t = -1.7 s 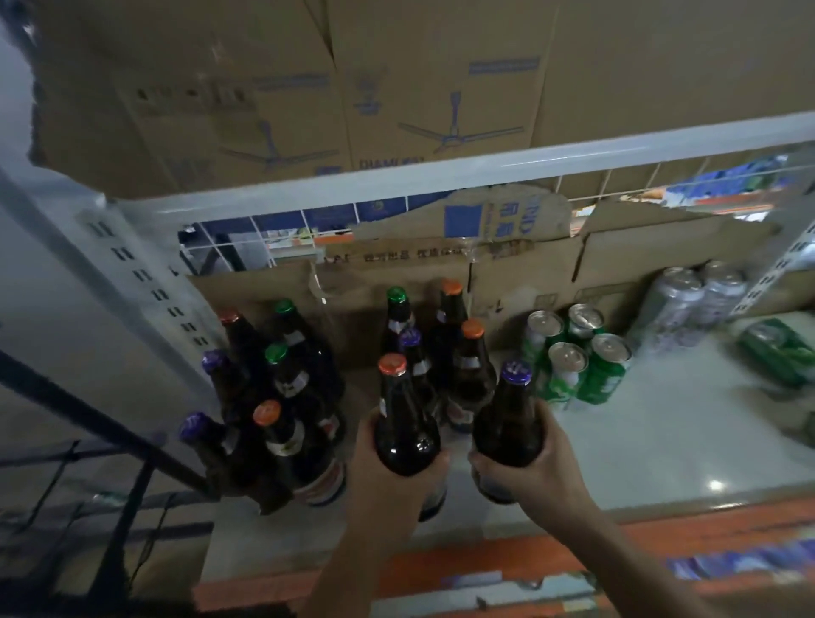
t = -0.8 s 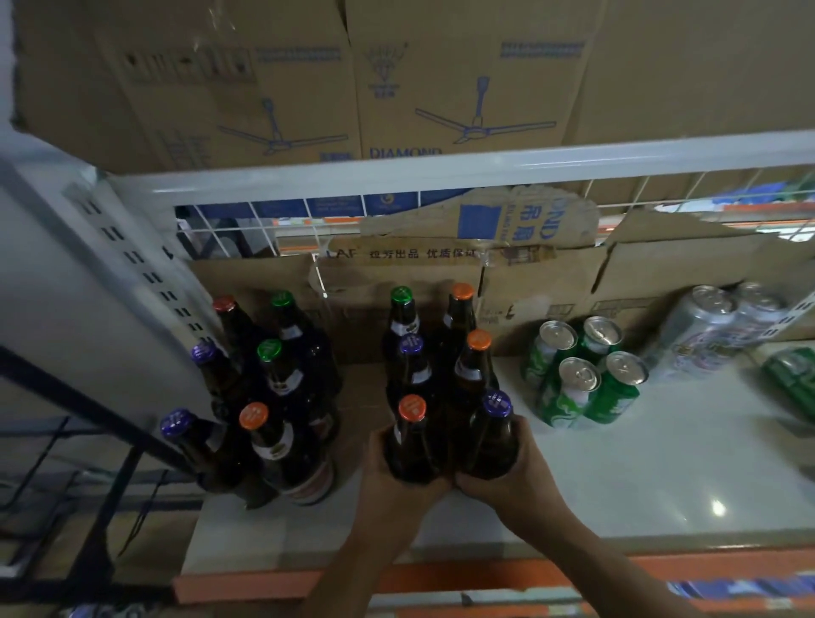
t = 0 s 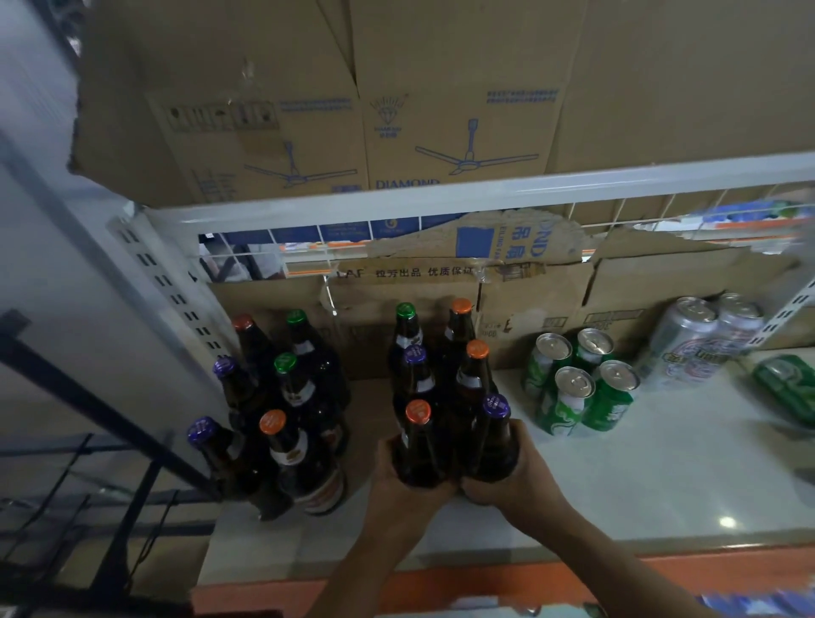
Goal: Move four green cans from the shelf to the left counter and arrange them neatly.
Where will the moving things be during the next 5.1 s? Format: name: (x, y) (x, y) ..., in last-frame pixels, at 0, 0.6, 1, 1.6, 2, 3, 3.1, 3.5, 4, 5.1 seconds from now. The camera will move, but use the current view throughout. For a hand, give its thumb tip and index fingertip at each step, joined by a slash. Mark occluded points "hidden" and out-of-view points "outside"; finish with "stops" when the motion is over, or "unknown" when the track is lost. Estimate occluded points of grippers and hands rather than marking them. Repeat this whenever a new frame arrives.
green soda can: hidden outside outside outside outside outside outside outside (580, 434) (569, 441)
green soda can: hidden outside outside outside outside outside outside outside (680, 422) (630, 433)
left hand: (460, 489)/(421, 446) (460, 490)/(432, 445) outside outside outside outside outside outside (645, 455)/(593, 416) (614, 476)/(564, 428)
right hand: (463, 490)/(486, 442) (558, 468)/(593, 400) outside outside outside outside outside outside (676, 459)/(670, 413) (623, 461)/(620, 433)

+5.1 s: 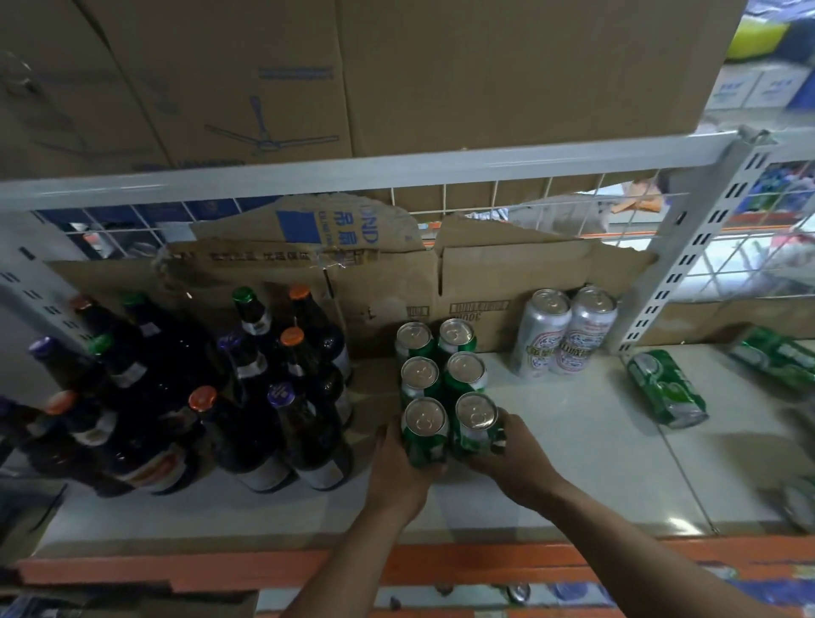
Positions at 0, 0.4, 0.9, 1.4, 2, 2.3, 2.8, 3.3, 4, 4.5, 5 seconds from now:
green soda can: (801, 502) (801, 502) (801, 502) outside outside (739, 407) (590, 395) (614, 393) (493, 445) (415, 477) (435, 474)
green soda can: (666, 387) (666, 387) (666, 387) (666, 387) (666, 387) (666, 387) (668, 379) (743, 413) (639, 445) (499, 493) (481, 488)
left hand: (449, 466)/(414, 417) (460, 461)/(423, 405) (748, 435)/(704, 387) outside outside (813, 460)/(778, 391) (655, 431)/(607, 373) (672, 432)/(631, 372) (548, 477)/(505, 436) (449, 506)/(424, 468) (450, 512)/(426, 473)
right hand: (456, 452)/(466, 424) (469, 469)/(487, 399) (741, 459)/(751, 387) outside outside (792, 429)/(759, 380) (652, 402)/(684, 396) (704, 420)/(734, 388) (600, 475)/(594, 425) (468, 518)/(482, 475) (463, 516)/(469, 487)

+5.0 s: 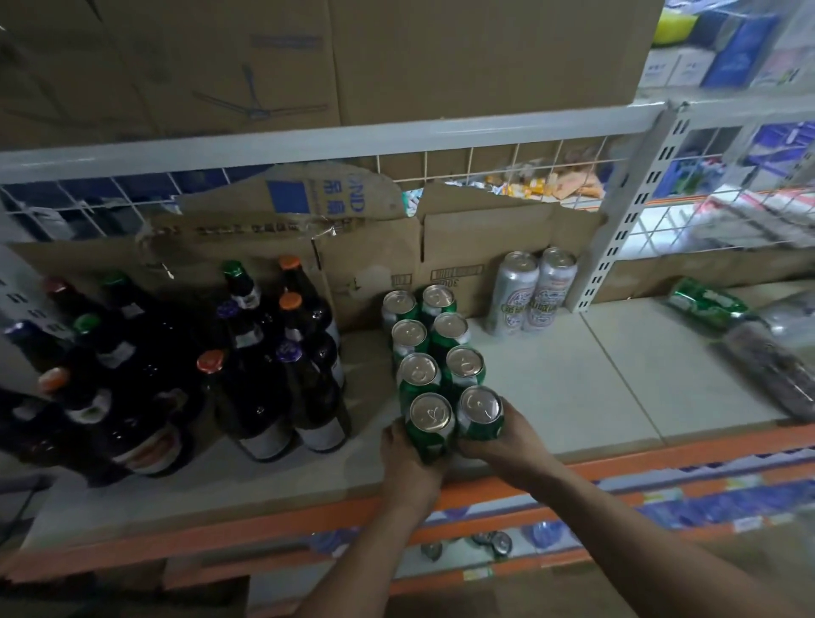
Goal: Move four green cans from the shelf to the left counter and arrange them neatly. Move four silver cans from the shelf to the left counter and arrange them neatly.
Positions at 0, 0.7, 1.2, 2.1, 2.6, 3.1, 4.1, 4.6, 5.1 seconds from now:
green soda can: (480, 415) (475, 414) (464, 422) stops
tall silver beer can: (787, 315) (787, 315) (787, 315) (787, 315) (790, 317) (807, 292) (812, 297) outside outside
left hand: (446, 456)/(421, 427) (462, 477)/(428, 430) (790, 368)/(721, 314) outside outside/(806, 300) outside outside outside outside
right hand: (462, 452)/(465, 425) (456, 462)/(487, 391) (808, 391)/(801, 341) outside outside outside outside outside outside

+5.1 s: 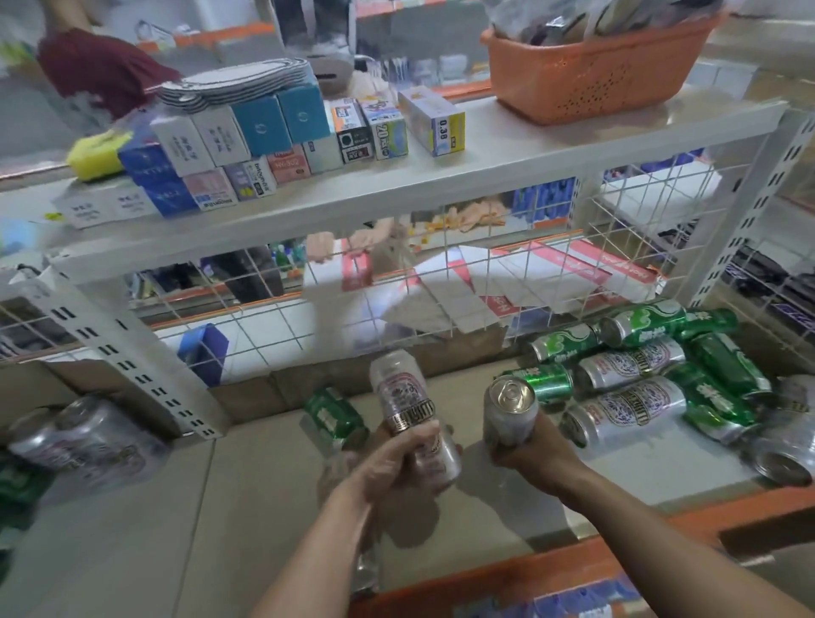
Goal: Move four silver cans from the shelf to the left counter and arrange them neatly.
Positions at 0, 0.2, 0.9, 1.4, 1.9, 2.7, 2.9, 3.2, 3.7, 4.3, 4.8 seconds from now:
tall silver beer can: (414, 418) (427, 419) (442, 426) (315, 393) outside (43, 547) (54, 521) (85, 478) (107, 469) (105, 470) (40, 481)
tall silver beer can: (511, 412) (510, 411) (507, 409) (403, 406) outside (70, 533) (71, 503) (57, 478) (66, 470) (51, 475) (21, 504)
left hand: (454, 440)/(451, 433) (464, 462)/(434, 419) (482, 451)/(454, 422) (345, 432)/(321, 425) outside (19, 589)/(24, 562) (28, 549)/(37, 526) (42, 513)/(55, 487) (55, 504)/(67, 465) (59, 515)/(61, 473) outside
right hand: (494, 463)/(496, 418) (486, 459)/(499, 415) (486, 452)/(496, 430) (380, 455)/(392, 430) outside (65, 592)/(100, 532) (70, 560)/(97, 515) (82, 524)/(76, 478) (91, 516)/(87, 478) (83, 513)/(81, 469) (83, 528)/(132, 455)

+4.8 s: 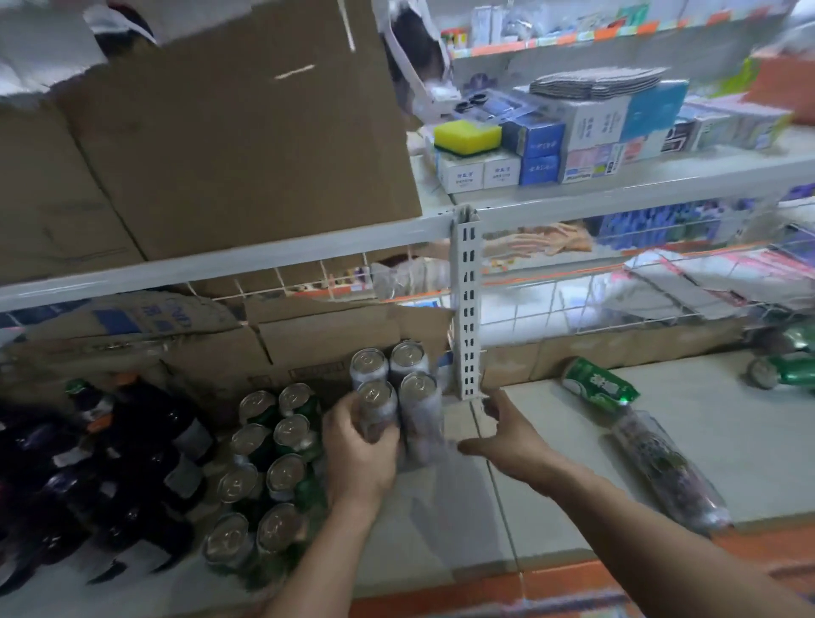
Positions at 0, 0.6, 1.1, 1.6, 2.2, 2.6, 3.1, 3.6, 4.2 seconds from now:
tall silver beer can: outside outside outside outside outside outside outside outside (802, 497)
left hand: (399, 416)/(373, 397) outside outside outside outside outside outside outside outside/(772, 502)
right hand: (455, 446)/(470, 391) outside outside outside outside outside outside outside outside

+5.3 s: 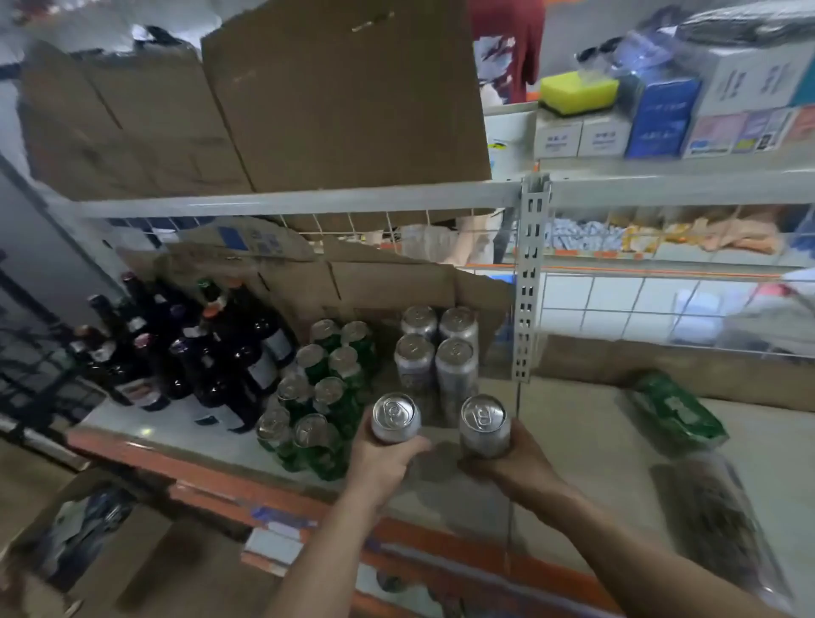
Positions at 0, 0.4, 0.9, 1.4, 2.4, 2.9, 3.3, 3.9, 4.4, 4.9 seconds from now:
tall silver beer can: (396, 420) (398, 405) (406, 398) (404, 400) (440, 434) hidden hidden hidden hidden hidden
tall silver beer can: (484, 427) (447, 414) (446, 406) (445, 406) (484, 446) hidden hidden hidden hidden hidden
left hand: (433, 448)/(408, 417) (421, 452)/(409, 408) (422, 449)/(419, 411) (422, 451)/(416, 404) (798, 549)/(777, 502) outside outside outside outside outside
right hand: (465, 470)/(473, 440) (439, 470)/(453, 425) (433, 460)/(456, 438) (432, 459)/(458, 430) outside outside outside outside outside outside

